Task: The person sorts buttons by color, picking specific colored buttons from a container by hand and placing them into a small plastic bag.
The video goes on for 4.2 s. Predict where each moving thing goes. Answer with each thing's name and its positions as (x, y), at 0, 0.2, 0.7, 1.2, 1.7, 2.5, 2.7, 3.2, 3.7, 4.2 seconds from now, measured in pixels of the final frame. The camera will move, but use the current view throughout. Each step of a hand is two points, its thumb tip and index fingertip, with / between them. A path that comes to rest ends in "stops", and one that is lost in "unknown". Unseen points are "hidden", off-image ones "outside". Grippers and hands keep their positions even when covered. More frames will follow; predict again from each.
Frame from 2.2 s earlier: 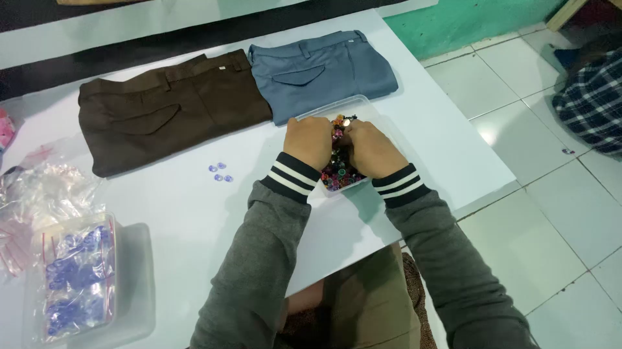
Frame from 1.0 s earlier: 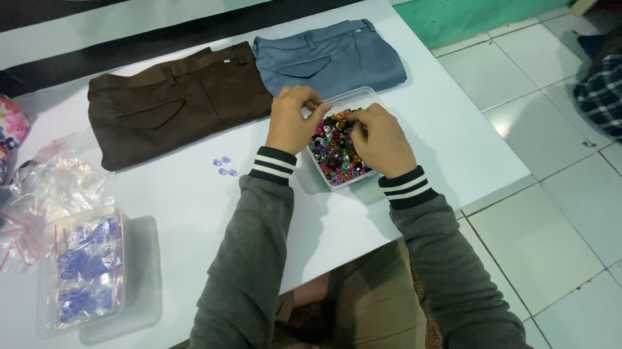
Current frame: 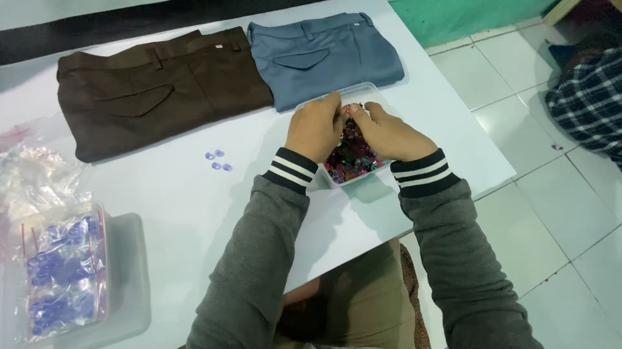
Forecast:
translucent purple button: hidden hidden hidden hidden hidden hidden (334, 97) (212, 141) (215, 177) (219, 167)
translucent purple button: hidden hidden hidden hidden hidden hidden (356, 107) (370, 92) (242, 164) (225, 165)
left hand: (336, 119)/(335, 116) (337, 122)/(338, 116) (346, 137)/(343, 133) (330, 121)/(331, 124) (323, 131)/(328, 136) (330, 112)/(340, 109) (333, 98)/(340, 91) (209, 145)/(209, 139) (216, 185)/(215, 179) (218, 177)/(216, 171)
right hand: (352, 103)/(369, 108) (357, 101)/(354, 97) (384, 131)/(371, 125) (377, 136)/(366, 129) (364, 135)/(352, 129) (357, 115)/(349, 108) (363, 113)/(355, 105) (383, 94)/(374, 84) (249, 173)/(237, 165) (230, 166)/(221, 164)

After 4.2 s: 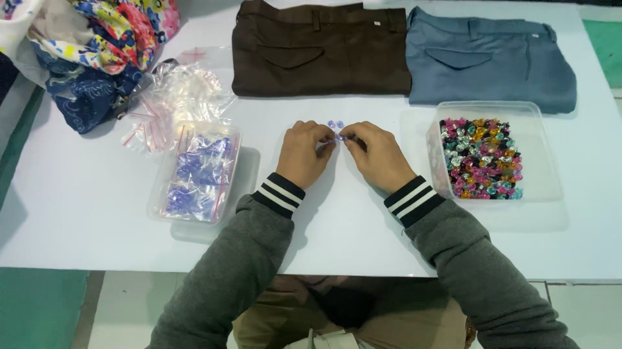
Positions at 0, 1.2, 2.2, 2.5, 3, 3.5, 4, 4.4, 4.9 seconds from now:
left hand: (331, 146)/(332, 141) (323, 146)/(327, 134) (316, 145)/(315, 136) (354, 158)/(367, 145) (436, 215)/(443, 193) (448, 211)/(466, 157) (473, 235)/(467, 190) (447, 208)/(457, 134) (465, 218)/(458, 133)
right hand: (349, 140)/(342, 135) (359, 147)/(354, 137) (361, 156)/(377, 148) (368, 185)/(372, 171) (474, 193)/(477, 215) (515, 173)/(487, 146) (521, 174)/(490, 149) (484, 183)/(461, 156) (447, 150)/(440, 139)

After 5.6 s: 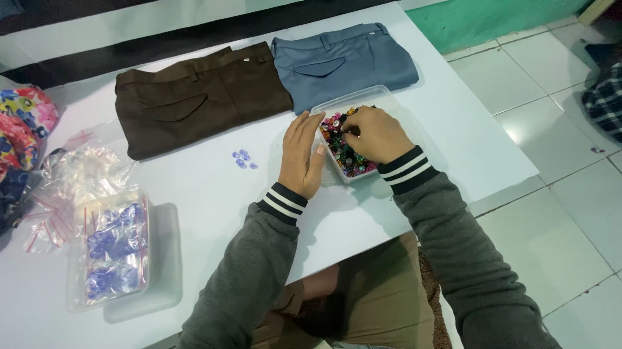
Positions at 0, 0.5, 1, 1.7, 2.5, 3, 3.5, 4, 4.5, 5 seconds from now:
left hand: (320, 147)/(324, 115) (324, 144)/(327, 118) (329, 142)/(328, 119) (348, 122)/(348, 113) (343, 120)/(343, 113) (343, 120)/(342, 113) (350, 125)/(351, 120) (353, 162)/(356, 157) (353, 161)/(357, 156) (338, 137)/(339, 132)
right hand: (347, 134)/(344, 130) (368, 128)/(363, 122) (351, 128)/(353, 121) (364, 135)/(354, 130) (355, 143)/(348, 133) (373, 132)/(366, 126) (398, 134)/(389, 132) (399, 124)/(373, 115) (390, 142)/(369, 130) (364, 124)/(360, 112)

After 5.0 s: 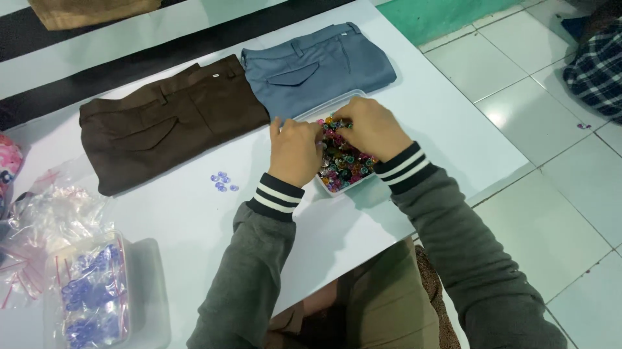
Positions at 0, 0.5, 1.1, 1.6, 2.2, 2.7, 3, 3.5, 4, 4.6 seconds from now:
translucent purple button: hidden hidden hidden (314, 139) (229, 195) stops
translucent purple button: hidden (333, 118) (338, 114) (342, 105) (254, 184) (240, 192) stops
left hand: (316, 146)/(317, 141) (315, 147)/(317, 141) (315, 147)/(315, 141) (312, 146)/(308, 138) (227, 203)/(221, 198) (227, 206)/(225, 197) (222, 205)/(216, 195) (215, 208)/(217, 191) (214, 205)/(208, 183) (216, 205)/(207, 180)
right hand: (342, 130)/(336, 118) (335, 121)/(330, 112) (340, 119)/(334, 114) (341, 113)/(336, 106) (250, 192)/(241, 188) (238, 196)/(234, 193) (238, 198)/(230, 189) (241, 193)/(230, 185) (238, 191)/(224, 178) (239, 191)/(222, 174)

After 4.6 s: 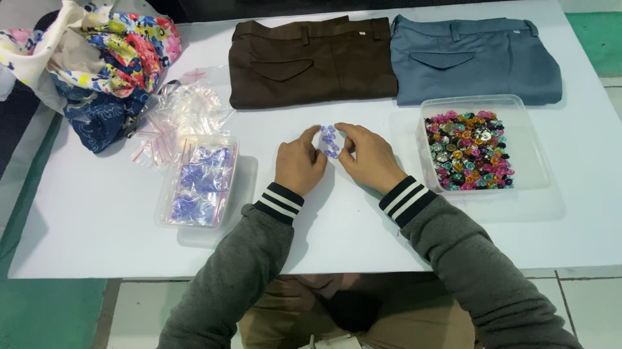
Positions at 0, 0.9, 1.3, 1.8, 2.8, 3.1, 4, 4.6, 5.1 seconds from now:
small clear zip bag: hidden hidden hidden (163, 103) (373, 107) (372, 108) (336, 121) (349, 131) (349, 138)
left hand: (319, 155)/(319, 130) (253, 117)/(245, 113) (177, 134)/(155, 110) (157, 104)/(157, 101) (357, 134)/(357, 127) (353, 130)/(356, 129) (347, 129)/(341, 141) (352, 151)/(359, 116) (363, 153)/(358, 125)
right hand: (347, 151)/(337, 129) (352, 147)/(345, 140) (353, 146)/(348, 140) (354, 146)/(348, 142) (373, 114)/(370, 118) (370, 118)/(367, 121) (347, 140)/(347, 129) (362, 131)/(365, 131) (363, 127)/(370, 128)

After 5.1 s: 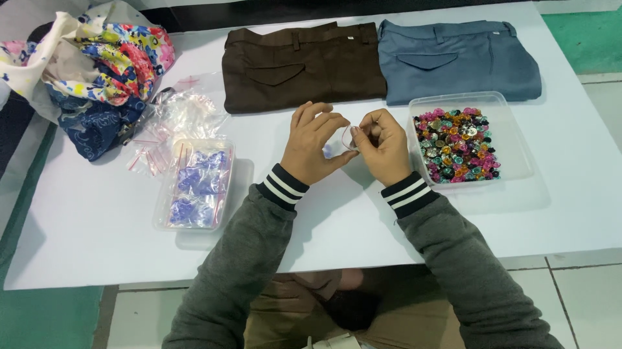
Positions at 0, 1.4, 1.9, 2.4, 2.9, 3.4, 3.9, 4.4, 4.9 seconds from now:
small clear zip bag: (341, 139) (301, 119) (313, 123) (302, 115) (301, 115) (303, 119) (319, 124) (324, 127) (302, 117)
left hand: (356, 153)/(349, 126) (316, 130)/(300, 106) (329, 134)/(318, 108) (318, 122)/(301, 99) (319, 122)/(298, 102) (323, 126)/(303, 104) (331, 135)/(317, 107) (338, 138)/(325, 111) (322, 120)/(300, 100)
right hand: (355, 127)/(361, 128) (329, 128)/(322, 122) (329, 117)/(321, 109) (340, 130)/(327, 118) (323, 152)/(321, 153) (327, 146)/(318, 144) (341, 116)/(336, 111) (335, 116)/(329, 103) (331, 144)/(329, 129)

